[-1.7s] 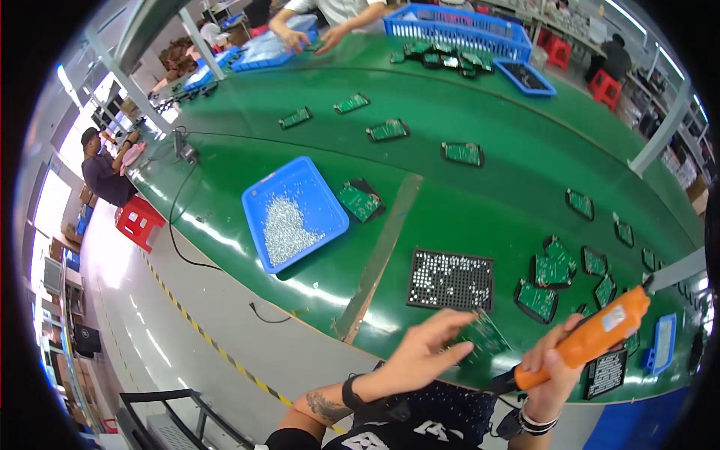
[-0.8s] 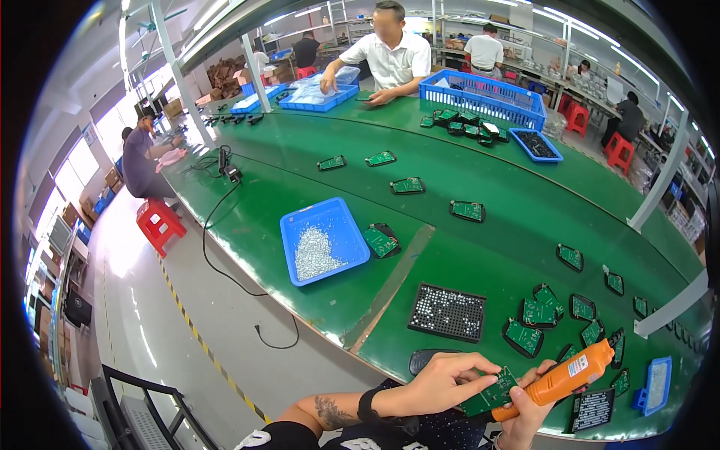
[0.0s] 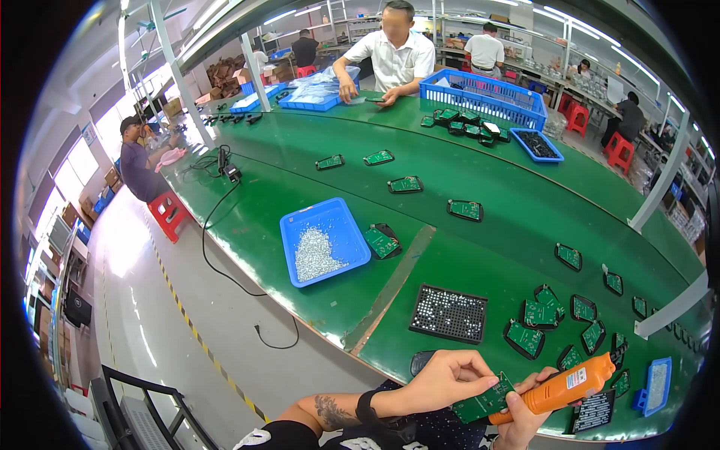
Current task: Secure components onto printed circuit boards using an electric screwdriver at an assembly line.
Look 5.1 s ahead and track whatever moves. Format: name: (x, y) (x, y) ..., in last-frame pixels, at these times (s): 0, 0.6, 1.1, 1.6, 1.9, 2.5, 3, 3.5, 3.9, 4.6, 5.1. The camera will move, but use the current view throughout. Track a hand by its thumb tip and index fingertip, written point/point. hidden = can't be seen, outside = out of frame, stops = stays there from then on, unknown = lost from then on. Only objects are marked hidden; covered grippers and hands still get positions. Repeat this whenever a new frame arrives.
orange electric screwdriver: (562, 388) (561, 391) (560, 393) (560, 393) (559, 390) (555, 386) (554, 388) (552, 390) (531, 372) stops
green circuit board: (484, 399) (481, 400) (480, 402) (479, 402) (480, 400) (475, 398) (476, 399) (471, 400) (452, 386) stops
left hand: (492, 382)/(492, 378) (487, 385)/(485, 386) (485, 387)/(484, 386) (484, 386)/(484, 386) (484, 385)/(486, 383) (478, 384)/(482, 381) (476, 387)/(481, 382) (476, 385)/(481, 380) (451, 375)/(452, 365) stops
right hand: (507, 395)/(548, 372) (500, 399)/(539, 375) (499, 402)/(537, 379) (503, 400)/(542, 378) (500, 399)/(540, 375) (496, 398)/(536, 372) (497, 397)/(538, 373) (494, 399)/(529, 373) (472, 384)/(506, 361) (471, 380)/(504, 354) (474, 383)/(509, 360)

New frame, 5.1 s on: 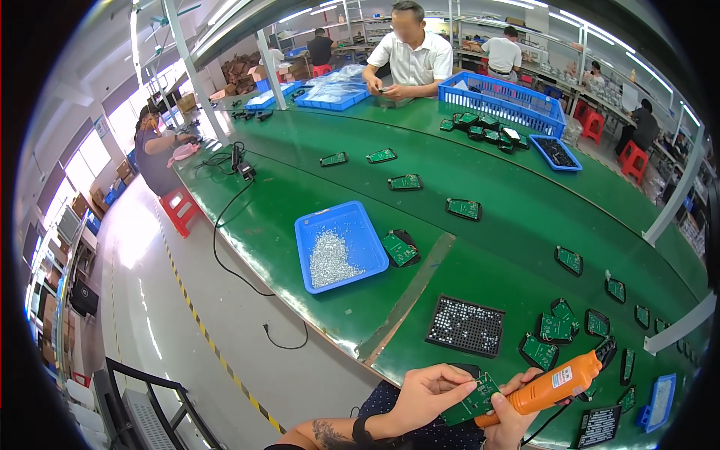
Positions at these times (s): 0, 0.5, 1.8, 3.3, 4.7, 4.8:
orange electric screwdriver: (547, 387) (545, 384) (549, 386) (580, 403) (538, 390) (538, 391)
green circuit board: (469, 399) (467, 395) (479, 383) (449, 382) (464, 392) (462, 395)
left hand: (467, 388)/(468, 381) (463, 385)/(466, 373) (473, 406)/(482, 378) (436, 398)/(449, 383) (472, 387)/(482, 376) (471, 391)/(478, 386)
right hand: (489, 399)/(524, 376) (484, 396)/(519, 373) (499, 389)/(535, 367) (567, 390)/(589, 372) (477, 401)/(512, 378) (477, 404)/(512, 380)

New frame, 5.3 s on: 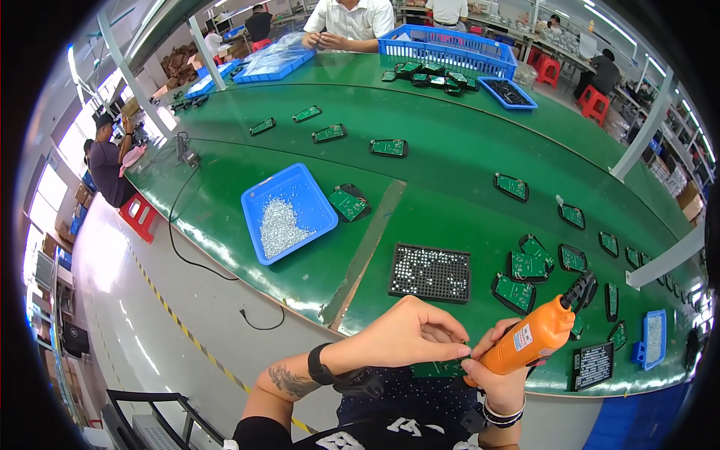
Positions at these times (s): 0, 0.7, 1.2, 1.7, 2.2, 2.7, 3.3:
orange electric screwdriver: (525, 341) (527, 350) (525, 354) (525, 327) (571, 351) (562, 347) (547, 359)
green circuit board: (439, 362) (442, 360) (436, 365) (439, 332) (431, 332) (425, 331) (425, 333)
left hand: (457, 351)/(462, 343) (459, 344)/(459, 340) (453, 346)/(451, 340) (415, 356)/(425, 330) unknown
right hand: (462, 361)/(496, 333) (462, 367)/(500, 337) (457, 370)/(493, 340) (467, 344)/(499, 317) (533, 344)/(559, 322) (518, 340)/(547, 318) (492, 343)/(530, 328)

